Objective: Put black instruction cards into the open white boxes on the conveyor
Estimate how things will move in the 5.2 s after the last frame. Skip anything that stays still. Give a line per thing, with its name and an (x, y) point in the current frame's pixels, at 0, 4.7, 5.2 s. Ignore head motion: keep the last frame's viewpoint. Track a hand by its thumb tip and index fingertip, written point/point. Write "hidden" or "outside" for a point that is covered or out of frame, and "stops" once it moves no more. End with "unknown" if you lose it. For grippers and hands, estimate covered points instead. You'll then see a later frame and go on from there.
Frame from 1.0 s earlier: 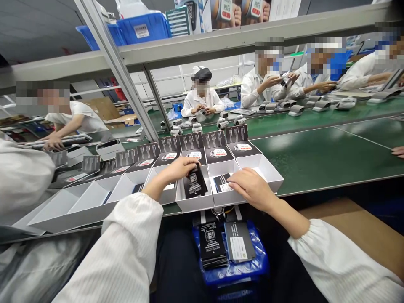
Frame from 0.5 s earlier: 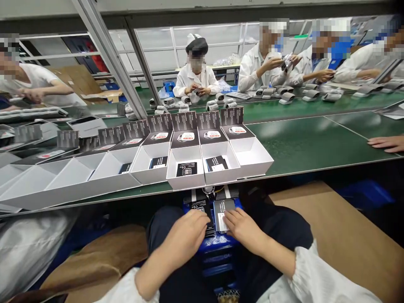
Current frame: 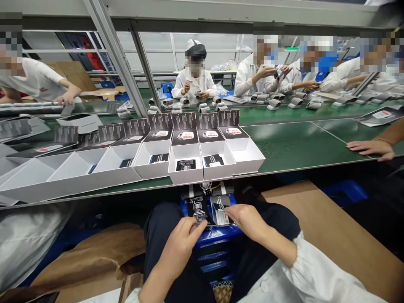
left hand: (194, 230)/(206, 222) outside unknown

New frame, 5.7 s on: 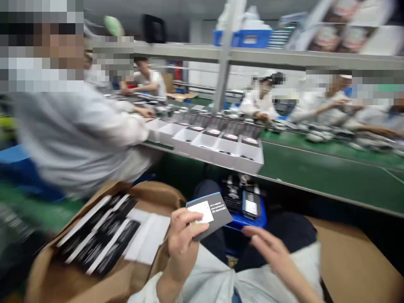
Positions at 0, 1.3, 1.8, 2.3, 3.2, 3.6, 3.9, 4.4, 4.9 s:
stack of dark cards with white labels: (208, 215) (256, 200) stops
left hand: (200, 226)/(208, 231) (239, 179)/(236, 172) unknown
right hand: (251, 241)/(240, 234) (263, 197)/(263, 189) (263, 193)/(263, 181) (260, 193)/(262, 180) (263, 193)/(261, 182) (255, 186)/(251, 178) (245, 179)/(244, 178) (247, 176)/(248, 172) (261, 187)/(260, 180)

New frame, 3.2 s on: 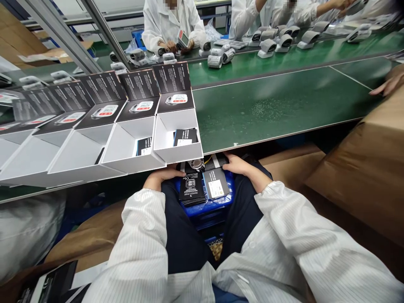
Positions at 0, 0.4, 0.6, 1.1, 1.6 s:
right hand: (222, 167)/(217, 152) (209, 168)/(202, 158) (194, 168)/(193, 166) (195, 162)/(195, 152) (218, 162)/(215, 153)

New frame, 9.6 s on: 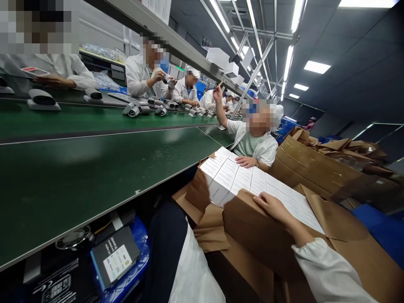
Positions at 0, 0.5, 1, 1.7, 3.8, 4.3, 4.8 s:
brown wrapping paper: (256, 231) (263, 279) (198, 194) stops
open white box with black lid: hidden hidden hidden hidden (188, 147) outside outside
open white box with black lid: hidden hidden hidden hidden (228, 120) (228, 120) (193, 145)
dark card with white label: hidden hidden hidden hidden hidden (11, 237) outside
right hand: (255, 197)/(261, 204) outside (189, 251)/(189, 255) (123, 279)/(129, 286) (187, 149)/(183, 142) (128, 193)/(112, 173) (189, 151)/(192, 154)

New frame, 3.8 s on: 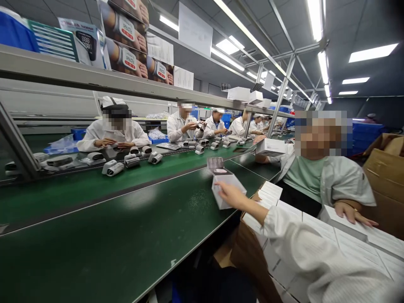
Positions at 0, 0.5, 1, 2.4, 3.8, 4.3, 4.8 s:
open white box with black lid: (228, 189) outside outside hidden hidden hidden hidden
open white box with black lid: (271, 148) (271, 148) (233, 184) hidden hidden hidden hidden
pair of open white boxes: hidden hidden hidden (247, 175) (247, 175) (247, 174) (174, 229)
right hand: (227, 189)/(221, 181) (163, 288)/(148, 255) (230, 191)/(233, 194) outside (264, 200)/(259, 193) (257, 177)/(252, 176) (163, 243)/(177, 240)

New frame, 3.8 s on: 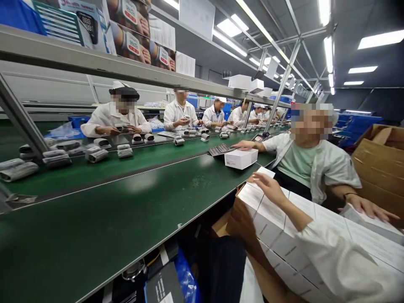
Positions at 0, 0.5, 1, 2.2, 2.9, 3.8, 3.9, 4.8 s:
pair of open white boxes: (241, 157) (242, 160) (179, 199) (127, 227) stops
dark card with white label: hidden hidden outside outside (168, 301) (93, 244) stops
right hand: (255, 179)/(251, 174) (251, 162)/(246, 162) (171, 208)/(182, 209) outside outside outside outside outside

